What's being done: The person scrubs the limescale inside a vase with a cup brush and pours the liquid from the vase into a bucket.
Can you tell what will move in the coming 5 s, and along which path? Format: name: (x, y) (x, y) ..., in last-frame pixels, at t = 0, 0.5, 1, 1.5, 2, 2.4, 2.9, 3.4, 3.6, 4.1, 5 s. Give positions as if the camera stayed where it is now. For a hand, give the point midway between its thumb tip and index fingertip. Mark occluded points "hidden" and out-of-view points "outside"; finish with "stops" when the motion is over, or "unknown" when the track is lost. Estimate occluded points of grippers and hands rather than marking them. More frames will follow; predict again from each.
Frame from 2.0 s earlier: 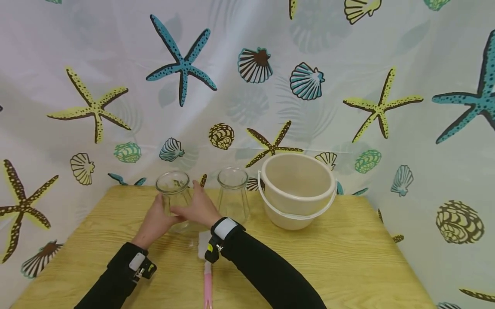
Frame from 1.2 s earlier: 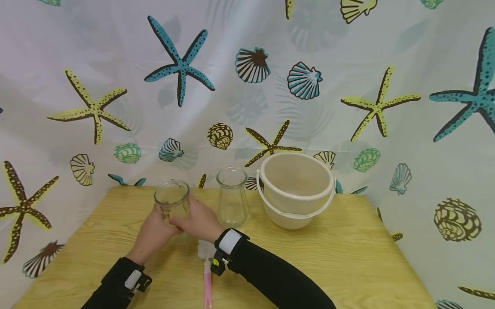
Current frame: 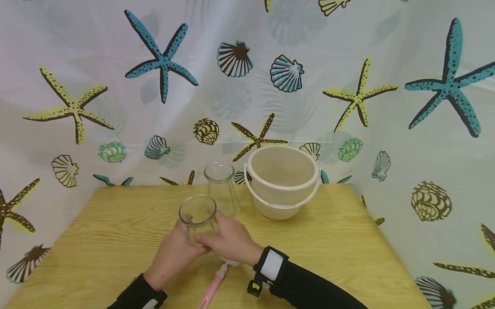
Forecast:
clear glass vase: (200, 228) (218, 233) (222, 235) (223, 236) stops
cup brush with pink handle and white sponge head: (220, 273) (220, 273) (220, 273) (220, 273) (243, 268) (242, 268) (246, 267) (254, 264) (260, 257) (230, 231) (218, 182)
left hand: (209, 222) (224, 225) (229, 228) (228, 231) stops
right hand: (206, 218) (221, 224) (226, 225) (241, 252) (217, 297) (216, 296) (217, 300) (229, 289) (232, 276) (235, 233) (235, 172)

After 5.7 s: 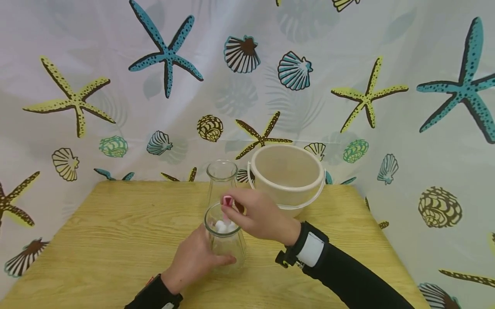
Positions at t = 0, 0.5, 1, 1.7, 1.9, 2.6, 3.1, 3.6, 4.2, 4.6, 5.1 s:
cup brush with pink handle and white sponge head: (227, 217) (230, 228) (221, 235) (224, 222) (226, 225) (219, 233) (218, 223) (228, 232) (218, 233) (218, 225) (223, 223)
right hand: (227, 205) (229, 213) (222, 223) (223, 211) (224, 212) (216, 220) (216, 212) (226, 213) (213, 217) (214, 212) (221, 210)

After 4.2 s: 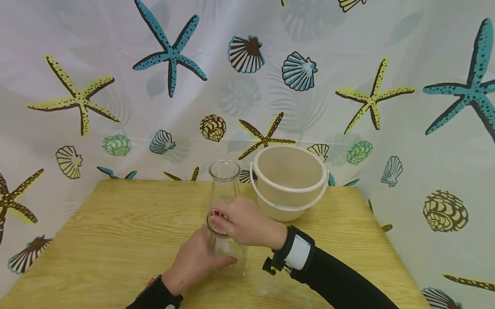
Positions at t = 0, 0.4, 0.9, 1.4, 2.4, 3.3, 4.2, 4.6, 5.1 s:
cup brush with pink handle and white sponge head: (220, 233) (220, 226) (225, 223) (223, 235) (226, 223) (221, 233) (229, 230) (223, 234) (220, 225)
right hand: (215, 217) (217, 212) (223, 211) (216, 220) (223, 210) (216, 217) (224, 213) (216, 220) (217, 212)

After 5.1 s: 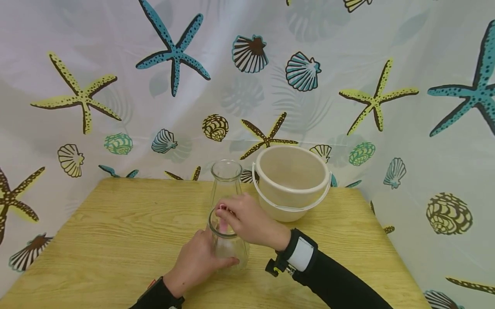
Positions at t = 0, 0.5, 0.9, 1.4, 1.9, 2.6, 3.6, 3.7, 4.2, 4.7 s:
cup brush with pink handle and white sponge head: (223, 226) (228, 225) (229, 233) (227, 233) (222, 229) (232, 223) (224, 235) (223, 234) (225, 223) (233, 234)
right hand: (219, 212) (225, 208) (226, 213) (223, 216) (218, 212) (230, 210) (216, 218) (216, 217) (221, 210) (228, 215)

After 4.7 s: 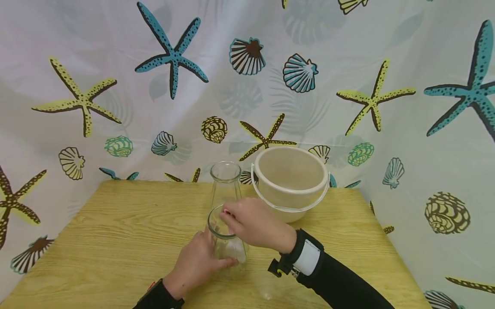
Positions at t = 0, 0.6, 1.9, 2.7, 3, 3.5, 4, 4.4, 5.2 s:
cup brush with pink handle and white sponge head: (231, 234) (221, 231) (223, 236) (225, 224) (228, 231) (221, 235) (222, 225) (226, 224) (226, 236)
right hand: (227, 216) (217, 216) (216, 220) (220, 212) (223, 214) (216, 218) (217, 209) (221, 207) (217, 218)

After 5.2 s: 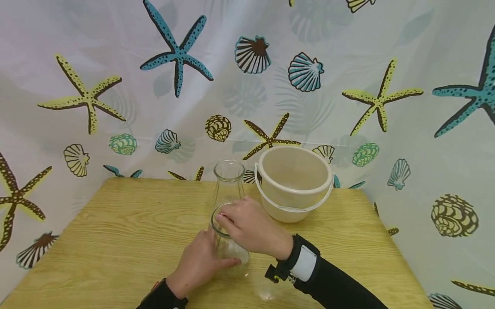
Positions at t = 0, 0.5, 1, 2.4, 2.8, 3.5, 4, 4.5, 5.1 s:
cup brush with pink handle and white sponge head: (230, 235) (227, 237) (224, 229) (229, 236) (226, 226) (233, 222) (231, 236) (225, 228) (230, 222)
right hand: (221, 217) (223, 223) (220, 216) (226, 219) (224, 214) (229, 209) (225, 219) (221, 213) (226, 208)

